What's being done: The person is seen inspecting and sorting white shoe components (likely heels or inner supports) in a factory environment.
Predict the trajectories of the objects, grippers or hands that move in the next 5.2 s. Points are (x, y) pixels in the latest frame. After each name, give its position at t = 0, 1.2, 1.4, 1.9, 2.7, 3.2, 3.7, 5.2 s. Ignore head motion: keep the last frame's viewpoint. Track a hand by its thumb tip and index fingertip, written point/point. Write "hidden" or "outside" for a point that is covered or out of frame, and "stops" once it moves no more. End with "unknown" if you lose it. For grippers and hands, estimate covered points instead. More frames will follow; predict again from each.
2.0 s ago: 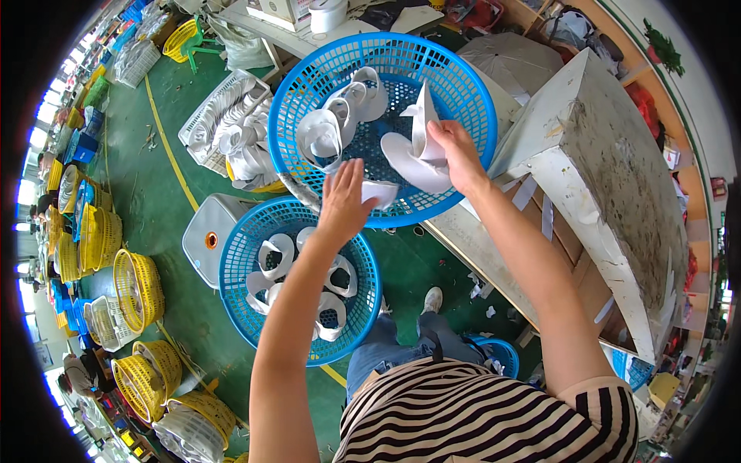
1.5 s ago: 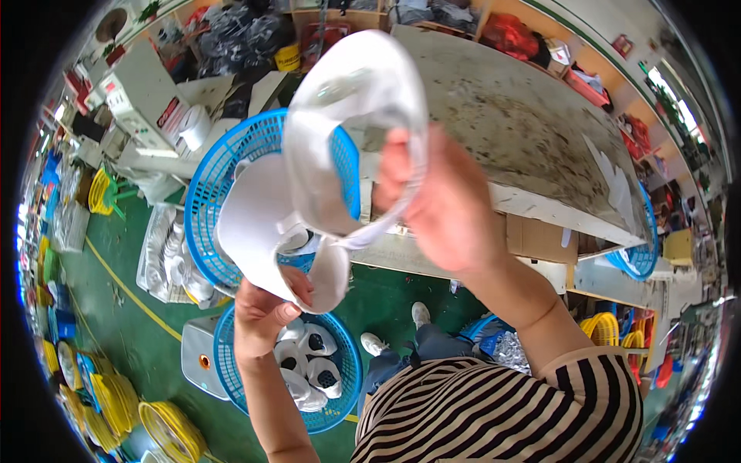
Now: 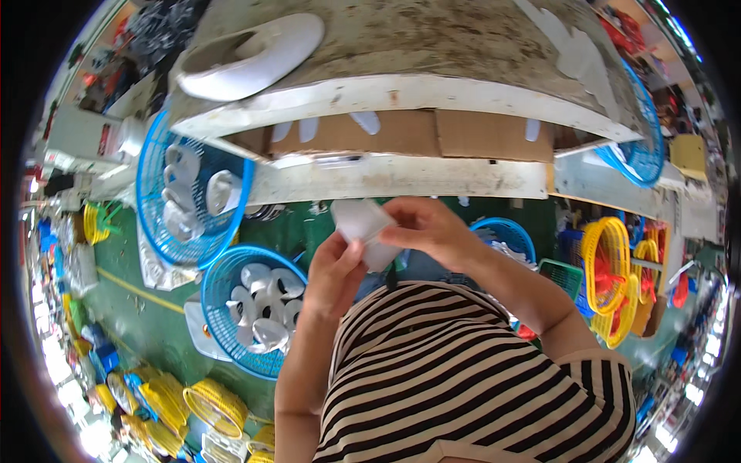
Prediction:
white fabric shoe upper: (364, 229) (384, 217) (380, 221) (374, 216) (331, 233) (322, 228) (345, 212) (376, 273)
white oblong heel stiffener strip: (533, 128) (533, 128) (530, 130) (438, 163) (360, 237) (353, 235) (331, 224) (366, 262)
left hand: (357, 240)/(367, 221) (364, 216)/(378, 208) (363, 219)/(377, 213) (360, 215)/(375, 207) (308, 223)/(361, 220) (354, 229)/(358, 222) (325, 215)/(332, 210) (379, 278)/(385, 264)
right hand: (384, 238)/(374, 227) (540, 109)/(548, 107) (549, 106)/(552, 110) (454, 181)/(433, 144) (380, 249)/(345, 203) (367, 244)/(343, 194) (367, 255)/(376, 258) (340, 230)/(342, 236)

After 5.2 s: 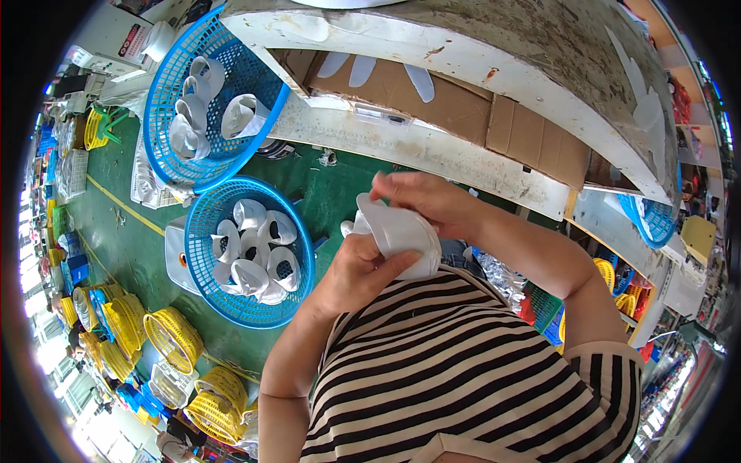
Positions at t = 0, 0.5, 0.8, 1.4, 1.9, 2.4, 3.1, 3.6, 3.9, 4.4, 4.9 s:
white fabric shoe upper: (405, 245) (385, 216) (387, 205) (339, 198) (395, 200) (353, 189) (291, 176) (286, 194) (287, 199) (315, 191) (309, 153)
white oblong heel stiffener strip: (396, 230) (387, 214) hidden hidden hidden hidden hidden hidden hidden hidden hidden
left hand: (408, 252)/(417, 238) (368, 205)/(396, 203) (325, 172)/(371, 188) (307, 186)/(301, 157) (307, 202)/(353, 199) (274, 206)/(309, 186) (237, 211)/(265, 182) (278, 208)/(297, 190) (286, 206)/(305, 192) (274, 212)/(293, 198) (286, 209)/(313, 196)
right hand: (380, 188)/(376, 195) (400, 209)/(412, 211) (402, 182)/(410, 198) (387, 211)/(381, 193) (402, 140)/(405, 155) (392, 123)/(378, 145) (346, 177)/(336, 185) (322, 200)/(313, 187) (319, 206)/(316, 198) (330, 128)/(330, 143) (355, 145)/(340, 145)

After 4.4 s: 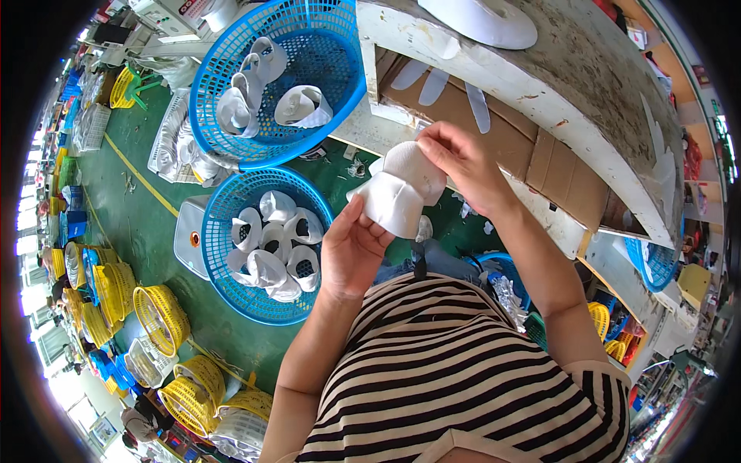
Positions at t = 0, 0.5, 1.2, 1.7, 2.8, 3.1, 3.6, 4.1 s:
white fabric shoe upper: (399, 189) (397, 152) (393, 195) (401, 215) (384, 212) (390, 209) (357, 223) (295, 211)
left hand: (350, 201)/(374, 191) (364, 200)/(388, 194) (390, 209)/(394, 194) (383, 222)/(393, 213) (359, 212)/(377, 202) (388, 232)/(387, 206) (335, 209)/(346, 198) (309, 233)/(309, 228)
right hand: (428, 135)/(421, 149) (443, 156)/(426, 153) (414, 212)/(402, 199) (430, 219)/(410, 221) (417, 190)/(404, 202) (417, 185)/(405, 193) (385, 202)/(384, 217) (406, 195)/(397, 206)

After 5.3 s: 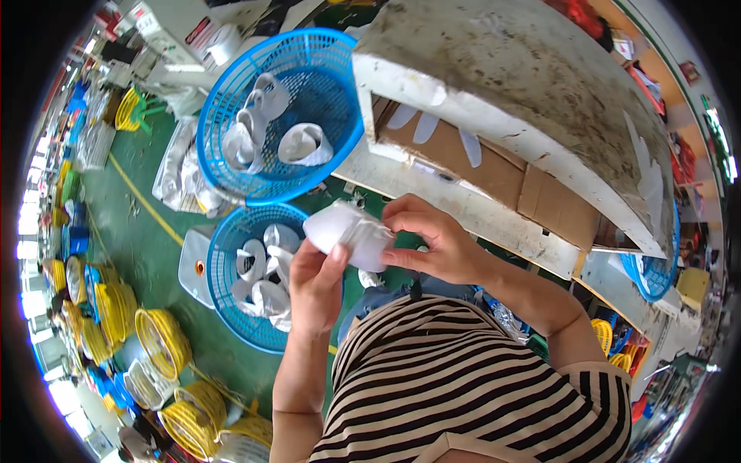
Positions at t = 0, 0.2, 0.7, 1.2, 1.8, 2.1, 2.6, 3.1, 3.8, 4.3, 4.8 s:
white fabric shoe upper: (348, 234) (372, 246) (398, 250) (364, 269) (362, 269) (362, 271) (351, 260) (367, 250) (361, 251) (361, 246) (360, 244)
white oblong heel stiffener strip: (470, 147) (470, 147) (470, 147) (470, 147) (467, 141) (465, 139) (430, 187) (408, 251) (381, 260) stops
left hand: (333, 255)/(338, 219) (370, 253)/(375, 238) (396, 248)/(400, 243) (360, 264)/(365, 259) (358, 264)/(363, 260) (360, 264)/(366, 259) (350, 251)/(353, 245) (358, 242)/(367, 238) (342, 238)/(388, 244) (349, 242)/(388, 245) (388, 254)/(390, 245)
right hand: (387, 260)/(384, 232) (400, 254)/(396, 242) (412, 253)/(411, 242) (472, 134)/(480, 124) (467, 125)/(482, 108) (467, 132)/(480, 111) (457, 186)/(445, 171) (423, 271)/(410, 219) (398, 288)/(385, 228) stops

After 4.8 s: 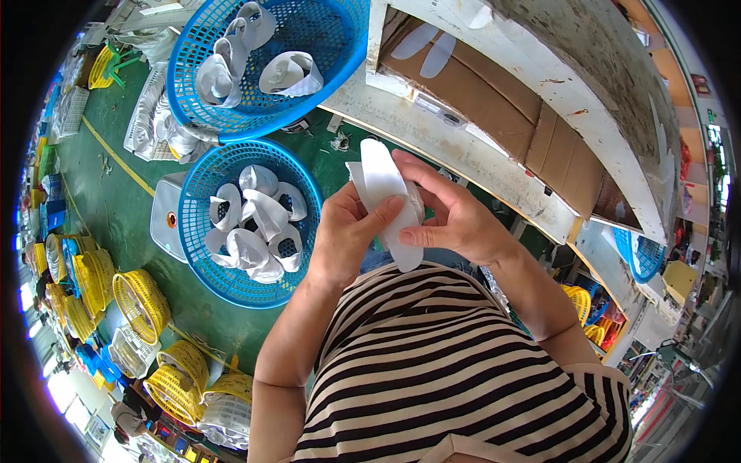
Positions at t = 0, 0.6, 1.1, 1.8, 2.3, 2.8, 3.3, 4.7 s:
white fabric shoe upper: (360, 185) (383, 180) (389, 215) (407, 224) (384, 217) (383, 207) (374, 211) (366, 211)
white oblong heel stiffener strip: (390, 204) (367, 192) (388, 205) (407, 223) (383, 214) (383, 206) (376, 210) hidden
left hand: (396, 199)/(396, 188) (367, 177)/(368, 170) (399, 212)/(399, 200) (416, 241)/(421, 221) (395, 221)/(399, 201) (374, 202)/(386, 216) (347, 172)/(376, 193) (335, 205)/(354, 175)
right hand: (403, 243)/(392, 164) (394, 244)/(401, 251) (426, 191)/(423, 178) (396, 195)/(393, 185) (398, 198)/(402, 200) (403, 218)/(417, 218) (396, 229)/(413, 224) (408, 159)/(385, 169)

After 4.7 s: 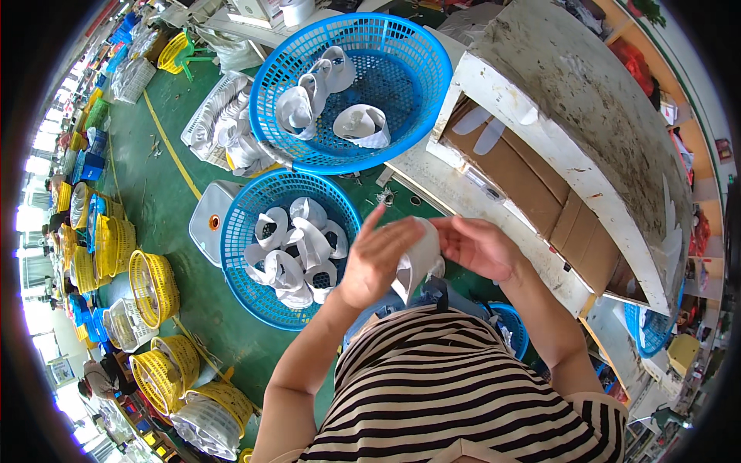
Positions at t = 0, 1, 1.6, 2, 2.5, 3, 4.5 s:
white fabric shoe upper: (417, 257) (470, 273) (400, 222) (408, 227) (423, 222) (451, 193) (391, 273)
left hand: (393, 247)/(414, 226) (408, 264)/(435, 277) (379, 230)/(406, 224) (402, 235)/(419, 233) (375, 227)/(398, 217) (376, 220)/(411, 218) (424, 264)/(417, 247)
right hand: (457, 221)/(437, 227) (481, 219)/(477, 229) (444, 234)/(450, 221) (434, 238)/(438, 229) (480, 208)/(466, 221) (459, 232)/(454, 214) (438, 261)/(446, 263)

